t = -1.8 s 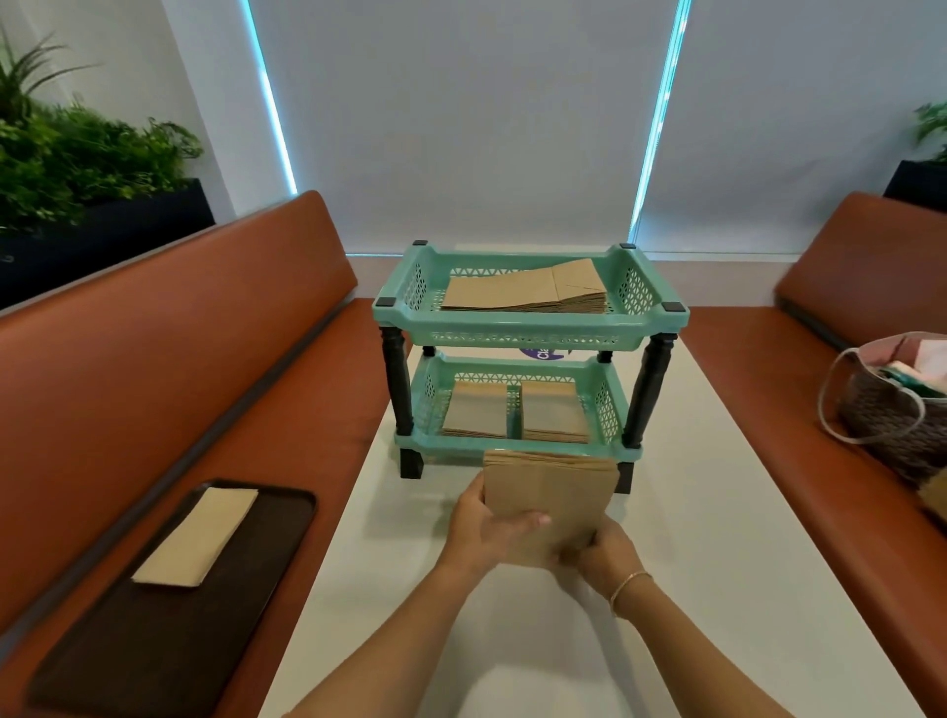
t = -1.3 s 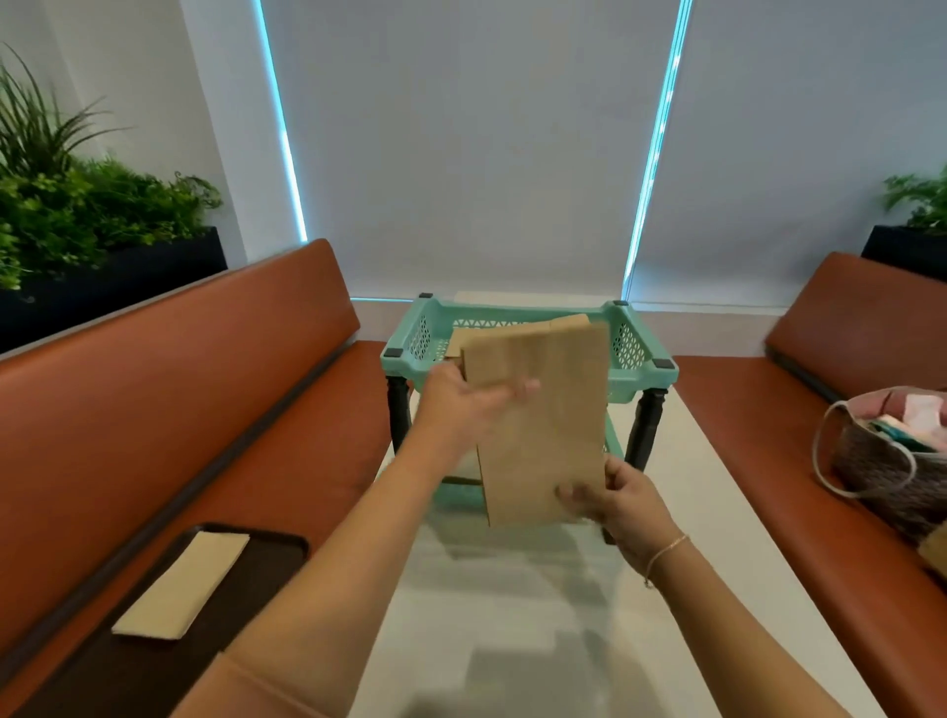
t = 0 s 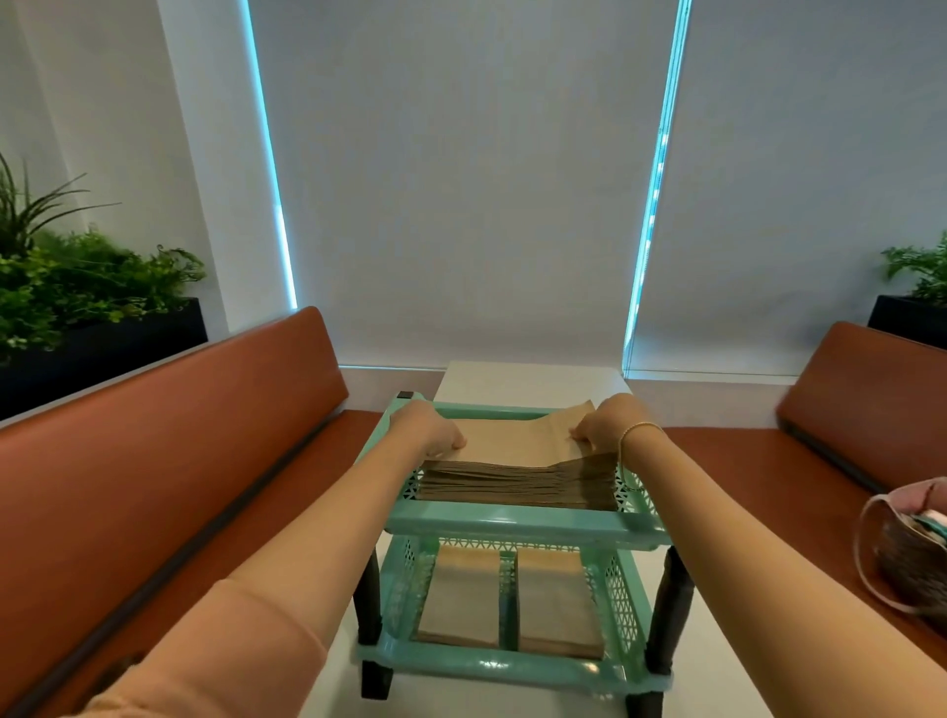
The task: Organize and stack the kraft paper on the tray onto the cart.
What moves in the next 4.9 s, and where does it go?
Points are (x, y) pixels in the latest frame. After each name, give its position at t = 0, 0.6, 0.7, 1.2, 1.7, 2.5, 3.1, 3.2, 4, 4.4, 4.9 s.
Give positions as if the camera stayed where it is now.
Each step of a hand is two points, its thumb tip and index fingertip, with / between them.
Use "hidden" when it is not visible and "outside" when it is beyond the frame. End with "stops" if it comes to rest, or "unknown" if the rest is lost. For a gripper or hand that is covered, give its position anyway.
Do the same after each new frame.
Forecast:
stack of kraft paper bags: outside outside outside outside outside outside outside outside (102, 715) (74, 634) (378, 714)
left hand: (462, 430)/(429, 422) (471, 443)/(447, 437) (471, 448)/(448, 443) (370, 376)/(359, 363) (23, 614)/(15, 610) outside outside outside outside (99, 696)/(92, 677) outside/(311, 715)
right hand: (573, 421)/(593, 434) (580, 435)/(594, 444) (578, 434)/(591, 441) (432, 374)/(440, 347) (90, 610)/(118, 577) outside outside outside outside outside/(137, 701) outside/(464, 685)

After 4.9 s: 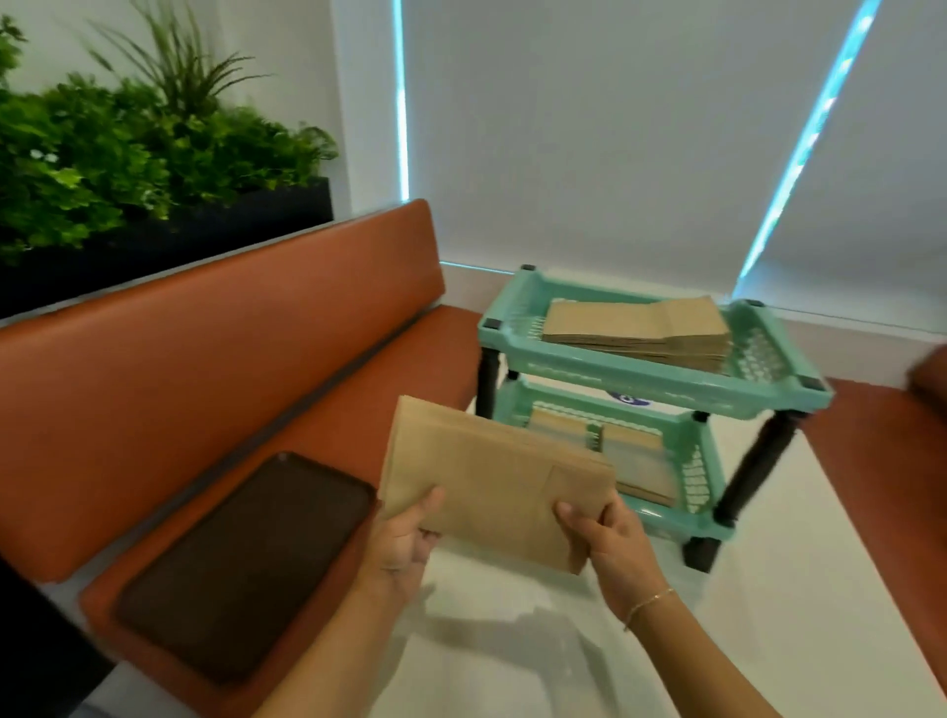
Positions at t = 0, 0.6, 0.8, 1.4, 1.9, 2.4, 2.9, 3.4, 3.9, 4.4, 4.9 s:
stack of kraft paper bags: (496, 484) (588, 579) (585, 580) (588, 581) (623, 543) (615, 562) (594, 561) (598, 588) (601, 579) (626, 507) (642, 313)
left hand: (453, 492)/(446, 477) (532, 566)/(514, 527) (538, 567)/(526, 535) (546, 562)/(544, 532) (602, 590)/(591, 547) (582, 620)/(577, 578) (534, 539)/(517, 489) (555, 570)/(526, 515) (557, 553)/(550, 509) (594, 495)/(603, 478) (669, 361)/(654, 333)
right hand: (555, 507)/(563, 479) (623, 613)/(655, 570) (622, 611)/(646, 573) (667, 606)/(636, 557) (601, 606)/(625, 569) (602, 581)/(626, 548) (665, 600)/(676, 572) (636, 617)/(666, 577) (643, 617)/(660, 586) (676, 502)/(707, 478) (677, 386)/(671, 359)

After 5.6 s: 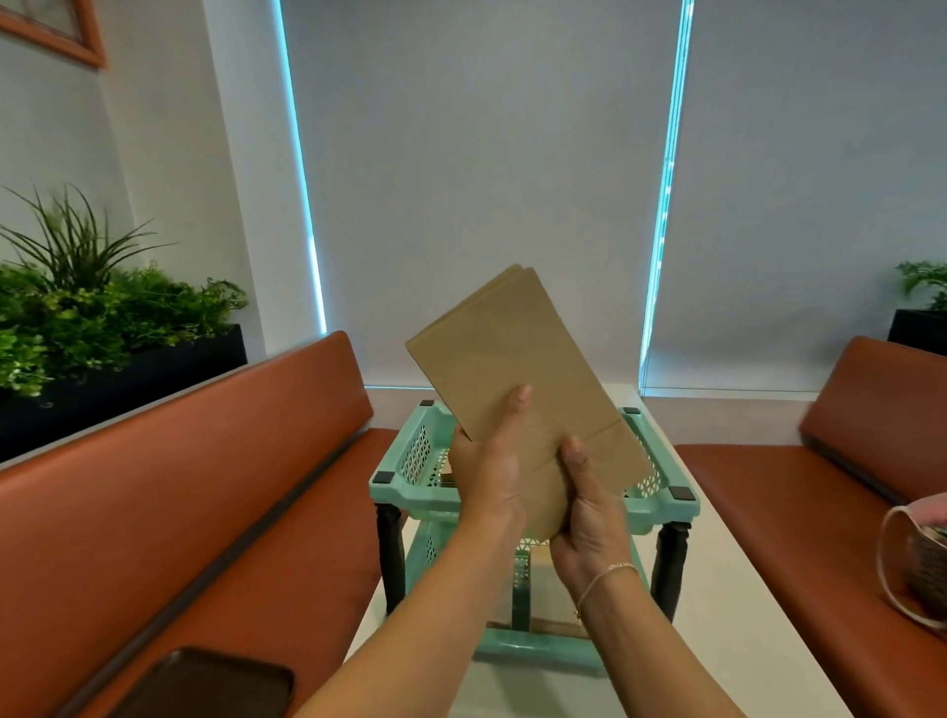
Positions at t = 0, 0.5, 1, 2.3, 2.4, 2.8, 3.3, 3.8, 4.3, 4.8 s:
stack of kraft paper bags: (525, 397) (528, 396) (525, 437) hidden hidden hidden hidden hidden hidden hidden
thick pile of kraft paper bags: (526, 466) (526, 466) (526, 466) (528, 448) (529, 447) (531, 447) (529, 433) (526, 411) (528, 436) (529, 432)
left hand: (533, 392)/(504, 386) (476, 404)/(465, 401) (480, 435)/(449, 425) (499, 437)/(463, 434) (499, 434)/(463, 434) (500, 436)/(457, 435) (489, 431)/(485, 431) (482, 412)/(470, 397) (502, 424)/(457, 387) (509, 423)/(475, 392)
right hand: (556, 445)/(556, 429) (556, 381)/(589, 388) (562, 412)/(586, 424) (557, 429)/(581, 452) (558, 427)/(582, 452) (561, 427)/(582, 450) (554, 419)/(578, 444) (573, 437)/(563, 399) (574, 454)/(566, 405) (577, 462)/(556, 408)

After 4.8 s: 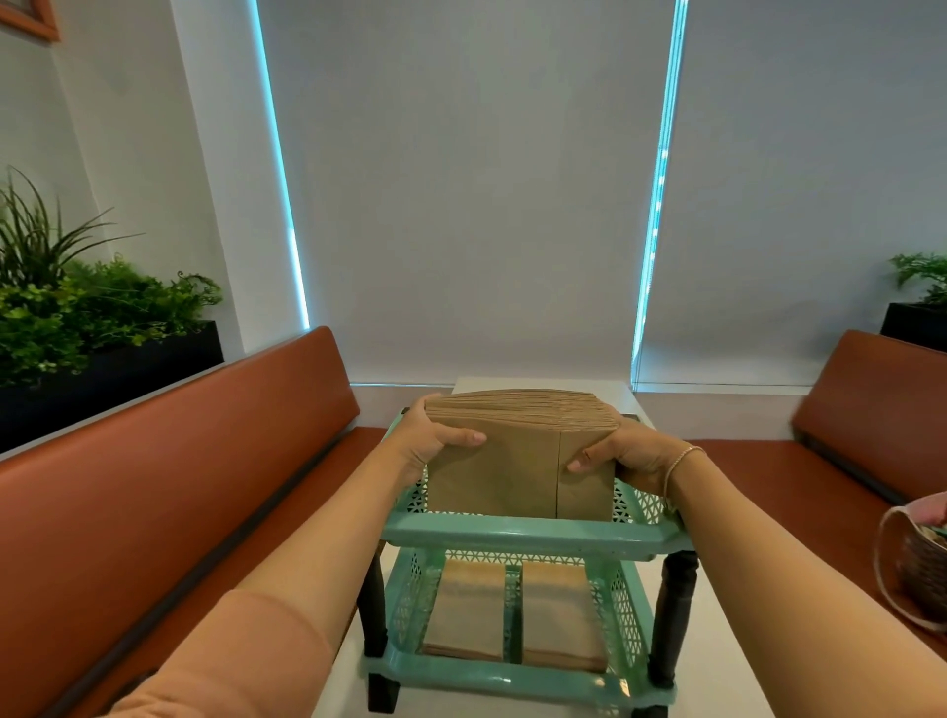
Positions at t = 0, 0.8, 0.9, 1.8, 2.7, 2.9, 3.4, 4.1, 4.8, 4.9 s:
thick pile of kraft paper bags: (521, 454) (520, 456) (519, 455) (517, 454) (526, 400) (521, 403) (522, 377) (532, 435) (533, 418) (526, 422)
left hand: (499, 439)/(462, 400) (472, 463)/(476, 379) (468, 457)/(478, 377) (458, 450)/(461, 421) (468, 379)/(466, 373) (460, 346)/(458, 369) (588, 404)/(554, 416) (483, 450)/(487, 446) (512, 499)/(495, 438) (509, 508)/(492, 448)
right hand: (574, 480)/(550, 419) (597, 485)/(571, 459) (596, 484)/(571, 457) (575, 485)/(557, 435) (575, 406)/(570, 403) (574, 400)/(560, 408) (545, 385)/(540, 393) (579, 385)/(585, 385) (543, 372)/(557, 312) (533, 381)/(534, 325)

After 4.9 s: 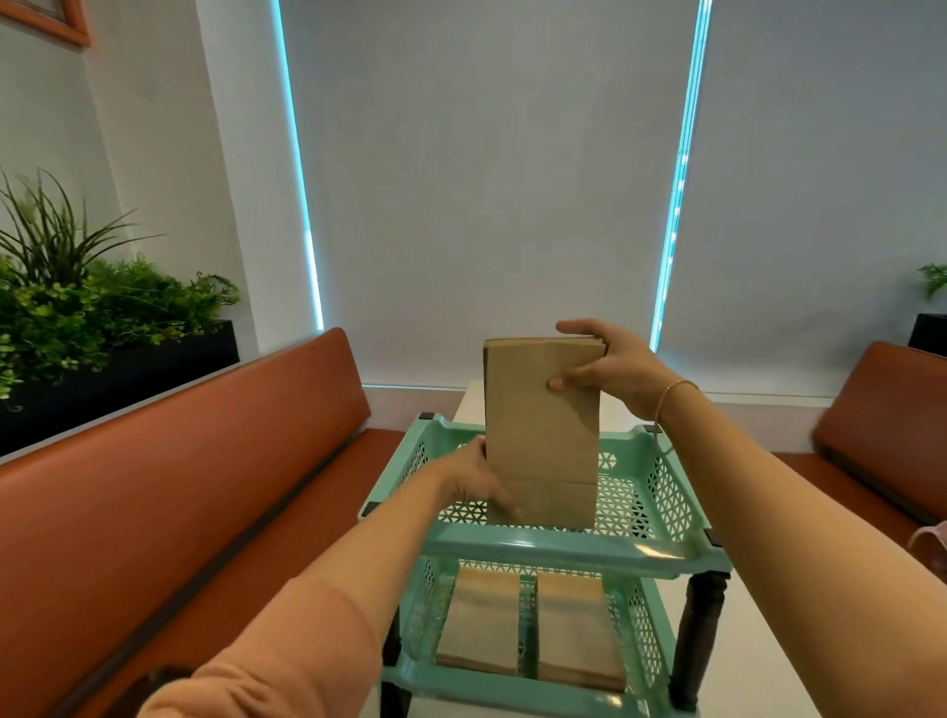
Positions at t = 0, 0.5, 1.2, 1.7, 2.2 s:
thick pile of kraft paper bags: (543, 432) (548, 430) (539, 477) (534, 480) (527, 480)
left hand: (523, 519)/(506, 456) (518, 511)/(515, 459) (489, 430)/(477, 445) (488, 430)/(478, 449) (480, 425)/(457, 432)
right hand: (551, 390)/(552, 333) (560, 383)/(568, 358) (600, 481)/(614, 476) (591, 479)/(601, 475) (585, 479)/(597, 484)

